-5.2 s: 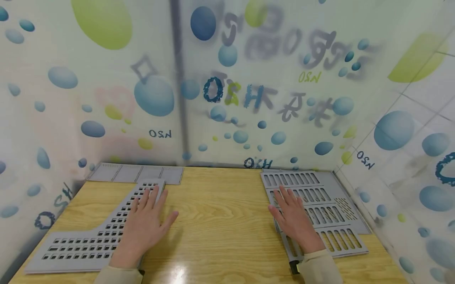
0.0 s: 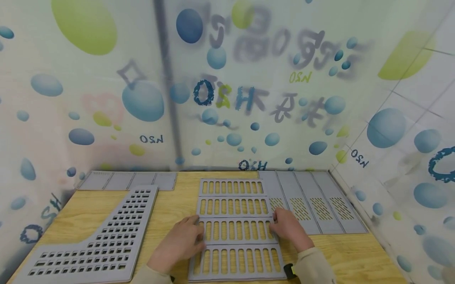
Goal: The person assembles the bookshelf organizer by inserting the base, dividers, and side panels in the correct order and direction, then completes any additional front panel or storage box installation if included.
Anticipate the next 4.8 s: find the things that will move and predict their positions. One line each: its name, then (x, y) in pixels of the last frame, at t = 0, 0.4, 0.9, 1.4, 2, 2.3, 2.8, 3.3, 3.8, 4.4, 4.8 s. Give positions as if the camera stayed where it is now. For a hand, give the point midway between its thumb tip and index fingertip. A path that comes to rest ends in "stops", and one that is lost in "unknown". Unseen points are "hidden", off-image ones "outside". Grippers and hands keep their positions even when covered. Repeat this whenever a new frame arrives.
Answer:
gray slotted base panel: (235, 223) (233, 224) (231, 228) (231, 230) (227, 234) (226, 236) (226, 236) (226, 236) (226, 241) stops
gray L-shaped lattice divider: (109, 244) (109, 244) (109, 244) (112, 243) (113, 239) (114, 234) (123, 225) (142, 198) (159, 181) (168, 171) (170, 171)
left hand: (199, 246) (194, 243) (145, 225) (112, 230) (115, 225) (116, 221) (122, 205) (135, 189) (151, 177) (160, 169) (161, 169)
right hand: (270, 224) (269, 223) (267, 226) (266, 229) (262, 235) (262, 237) (263, 238) (264, 237) (264, 243) (262, 224) (258, 222)

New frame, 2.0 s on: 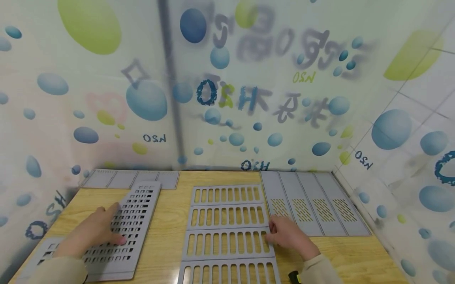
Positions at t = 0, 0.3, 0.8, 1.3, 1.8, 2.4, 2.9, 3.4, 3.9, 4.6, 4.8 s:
gray L-shaped lattice divider: (115, 237) (117, 232) (126, 223) (144, 197) (161, 180) (171, 171) (172, 170) (177, 169) (178, 170) (192, 172) (203, 170)
left hand: (117, 223) (119, 219) (125, 203) (138, 187) (153, 176) (162, 168) (164, 168) (171, 165) (144, 177) (154, 180) (165, 179)
right hand: (264, 236) (263, 238) (264, 238) (265, 238) (266, 244) (263, 224) (260, 223) (263, 224) (262, 221) stops

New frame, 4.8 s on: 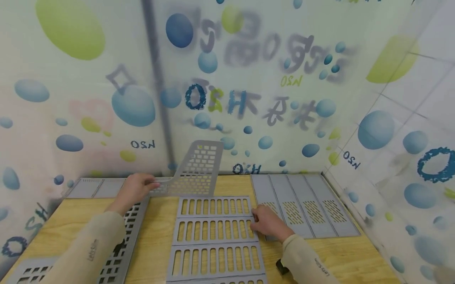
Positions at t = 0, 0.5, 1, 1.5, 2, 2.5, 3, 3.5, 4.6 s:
gray slotted base panel: (216, 245) (220, 245) (220, 245) (220, 244) (219, 244) (220, 239) (226, 231) stops
gray L-shaped lattice divider: (193, 175) (205, 176) (227, 177) (231, 176) (231, 176) (231, 173) (231, 167) (232, 167) (237, 165)
gray L-shaped lattice divider: (118, 256) (118, 256) (118, 256) (118, 256) (118, 256) (108, 250) (102, 247) (118, 227) (159, 190)
left hand: (155, 185) (165, 186) (189, 188) (194, 187) (181, 179) unknown
right hand: (251, 225) (252, 222) (249, 215) (250, 216) (250, 221) (253, 227) (257, 219) (257, 224) (259, 229)

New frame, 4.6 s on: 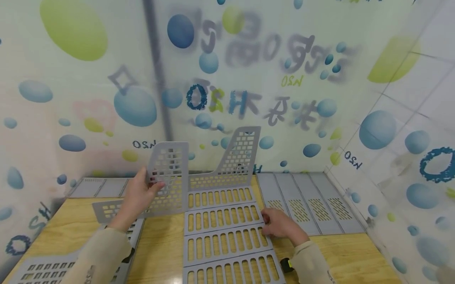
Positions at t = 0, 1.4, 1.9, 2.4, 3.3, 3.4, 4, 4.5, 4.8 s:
gray L-shaped lattice divider: (160, 189) (165, 189) (170, 188) (183, 189) (202, 187) (211, 187) (233, 183) (239, 183) (240, 184)
left hand: (156, 177) (158, 189) (165, 192) (159, 192) (160, 199) (169, 198) (191, 196) (198, 195) (198, 193)

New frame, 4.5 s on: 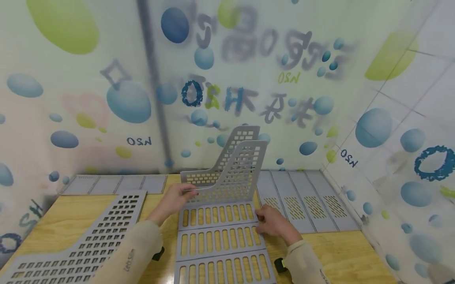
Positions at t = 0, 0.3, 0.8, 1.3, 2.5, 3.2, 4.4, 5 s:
gray L-shaped lattice divider: (97, 246) (97, 246) (99, 245) (101, 244) (149, 200) (151, 201) (160, 200) (195, 198)
right hand: (253, 225) (255, 227) (259, 235) (256, 229) (256, 228) (257, 233) (251, 217) (252, 217)

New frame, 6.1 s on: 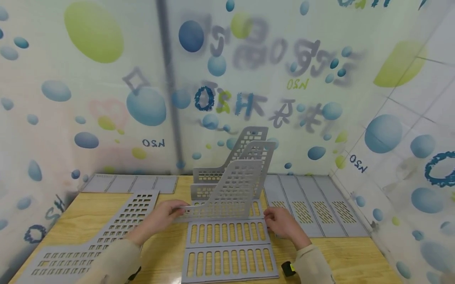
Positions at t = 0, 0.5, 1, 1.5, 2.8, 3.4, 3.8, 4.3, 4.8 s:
gray L-shaped lattice divider: (230, 197) (242, 196) (247, 197) (246, 194) (243, 188) stops
gray L-shaped lattice divider: (109, 241) (109, 241) (109, 241) (109, 241) (118, 237) (153, 212) (163, 207) (161, 209) (188, 213)
left hand: (183, 211) (197, 209) (201, 209) (203, 205) (125, 215) (154, 192) (161, 188) (153, 203) (178, 219)
right hand: (261, 217) (261, 217) (260, 216) (261, 216) (264, 243) (263, 238) (263, 237) (262, 229) (262, 224)

